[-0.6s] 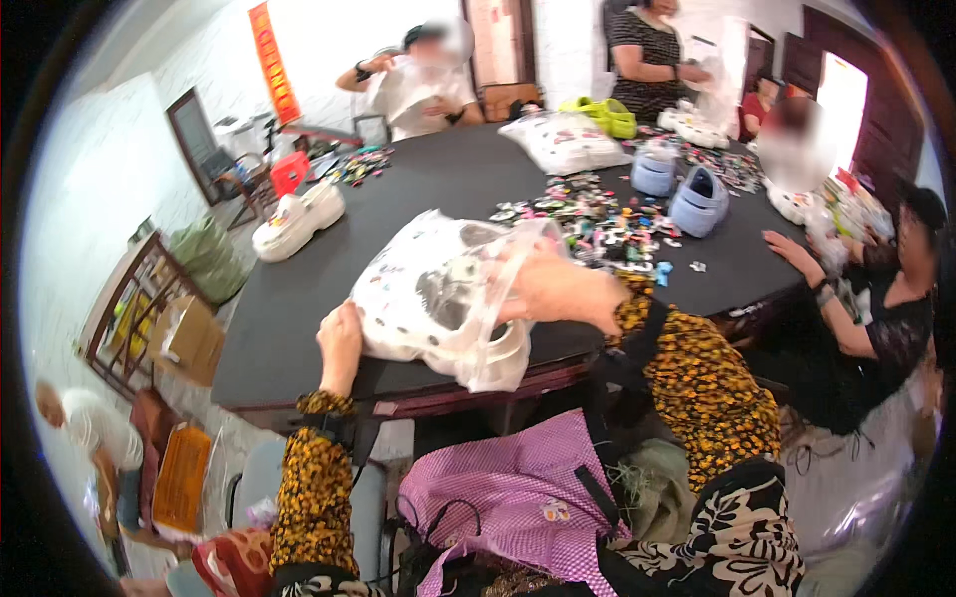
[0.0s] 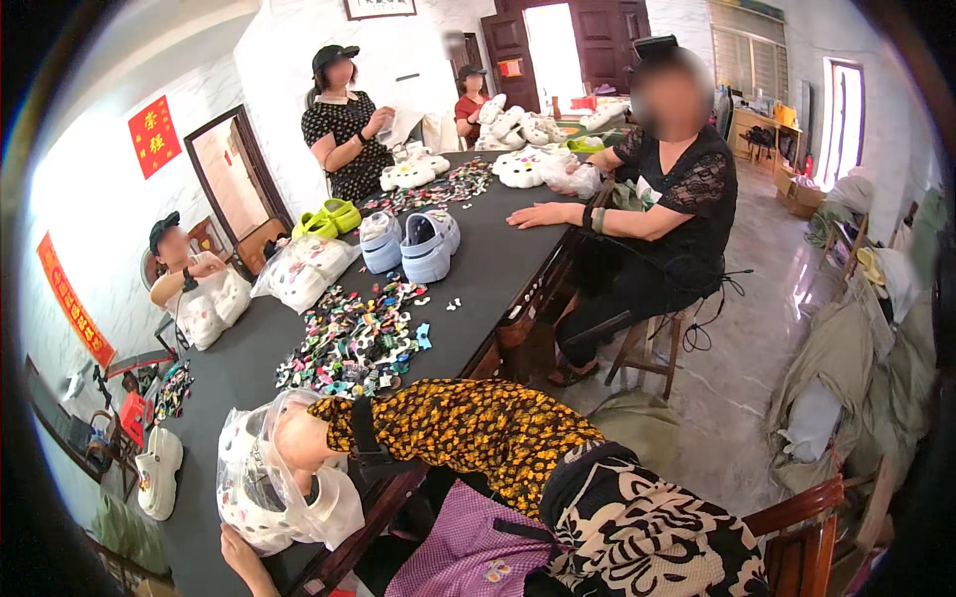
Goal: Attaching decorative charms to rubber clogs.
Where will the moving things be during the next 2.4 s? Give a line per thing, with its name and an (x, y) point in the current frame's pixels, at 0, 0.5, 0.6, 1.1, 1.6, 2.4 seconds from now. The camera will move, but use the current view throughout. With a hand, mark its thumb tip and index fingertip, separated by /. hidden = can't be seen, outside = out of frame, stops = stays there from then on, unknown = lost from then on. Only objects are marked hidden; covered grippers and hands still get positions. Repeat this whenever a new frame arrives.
white clogs in a clear plastic bag: (279, 478) (282, 479) (277, 485) (291, 475) (296, 452) (293, 462)
left hand: (220, 523)/(232, 525) (221, 525)/(231, 527) (219, 529)/(228, 529) (249, 520)/(251, 522) (240, 507)/(252, 514) (240, 510)/(252, 517)
right hand: (310, 493)/(287, 466) (311, 495)/(293, 467) (309, 493)/(290, 468) (348, 450)/(321, 442) (355, 417)/(321, 392) (344, 429)/(326, 420)

